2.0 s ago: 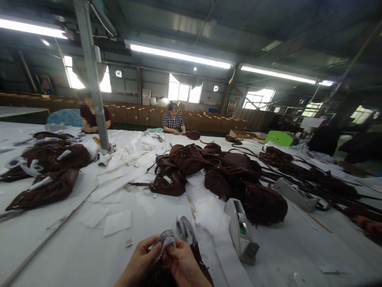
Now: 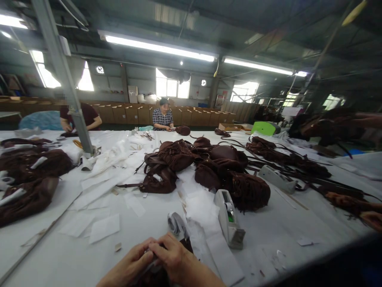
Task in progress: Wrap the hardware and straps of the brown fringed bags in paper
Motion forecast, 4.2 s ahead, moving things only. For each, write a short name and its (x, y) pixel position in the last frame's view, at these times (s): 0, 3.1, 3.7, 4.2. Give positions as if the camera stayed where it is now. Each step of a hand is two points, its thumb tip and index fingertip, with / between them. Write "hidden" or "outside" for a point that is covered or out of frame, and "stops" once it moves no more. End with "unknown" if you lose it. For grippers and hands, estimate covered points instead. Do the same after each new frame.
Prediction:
coiled strap in translucent wrap: (153, 255) hidden (136, 239) (144, 247)
small brown and white paper strip: hidden (169, 197) (154, 229) (148, 245)
right hand: (158, 258)/(148, 248) (172, 199)/(170, 197) (159, 226)/(160, 235) (150, 239)/(149, 252)

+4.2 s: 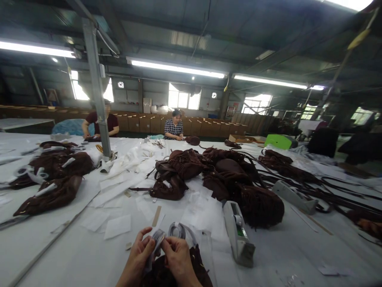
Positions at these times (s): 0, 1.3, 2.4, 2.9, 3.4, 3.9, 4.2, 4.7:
coiled strap in translucent wrap: (155, 244) (158, 249) (165, 265) (163, 263) (165, 263) (167, 262) (167, 262) (160, 267)
small brown and white paper strip: (158, 243) (154, 236) (167, 246) (167, 254) (166, 241) (167, 246) (167, 252) (164, 248)
left hand: (154, 237)/(153, 228) (160, 244)/(162, 247) (171, 256)/(172, 254) (169, 245)/(169, 255) (172, 248)/(173, 254) (170, 255)/(173, 256) (168, 250)/(168, 255) (166, 243)/(167, 250)
right hand: (161, 237)/(159, 251) (164, 250)/(164, 251) (172, 262)/(167, 249) (168, 274)/(167, 258) (169, 259)/(168, 256) (171, 248)/(168, 231) (171, 240)/(167, 242) (168, 264)/(162, 253)

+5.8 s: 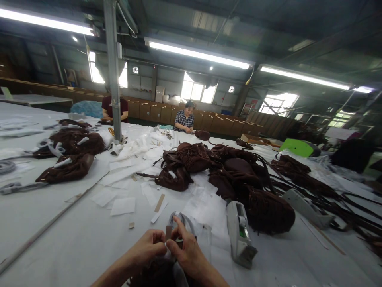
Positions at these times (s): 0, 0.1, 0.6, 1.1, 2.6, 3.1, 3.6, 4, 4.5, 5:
coiled strap in translucent wrap: (167, 254) (167, 254) (159, 252) (161, 256) hidden (165, 245) (164, 245) (161, 240) (160, 246) (160, 247)
small brown and white paper strip: (169, 235) (168, 247) (165, 240) (166, 244) hidden (162, 239) (165, 238) (163, 234) (164, 238) (163, 239)
piece of clear tape: hidden hidden hidden hidden (256, 248) (247, 266) (170, 240) (167, 236) (166, 237) hidden
left hand: (165, 248)/(164, 247) (165, 248)/(166, 247) (167, 235)/(166, 240) (167, 239)/(165, 240) unknown
right hand: (170, 243)/(169, 221) (170, 241)/(166, 242) (171, 246)/(164, 246) (168, 245)/(164, 241) (258, 246)/(254, 251) (247, 265)/(245, 277) (168, 241)/(166, 252) (165, 237)/(164, 246) (167, 235)/(165, 248) (166, 239)/(165, 247)

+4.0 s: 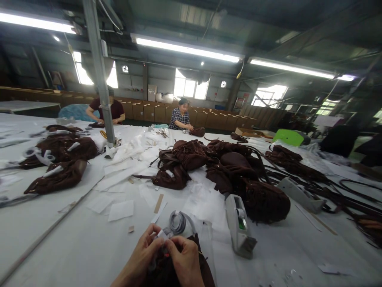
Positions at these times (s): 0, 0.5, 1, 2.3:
left hand: (165, 235)/(160, 235) (165, 232)/(164, 241) (164, 237)/(164, 242) (165, 238)/(165, 231)
right hand: (165, 239)/(165, 247) (166, 236)/(165, 249) (166, 240)/(165, 248) (161, 259)/(160, 236)

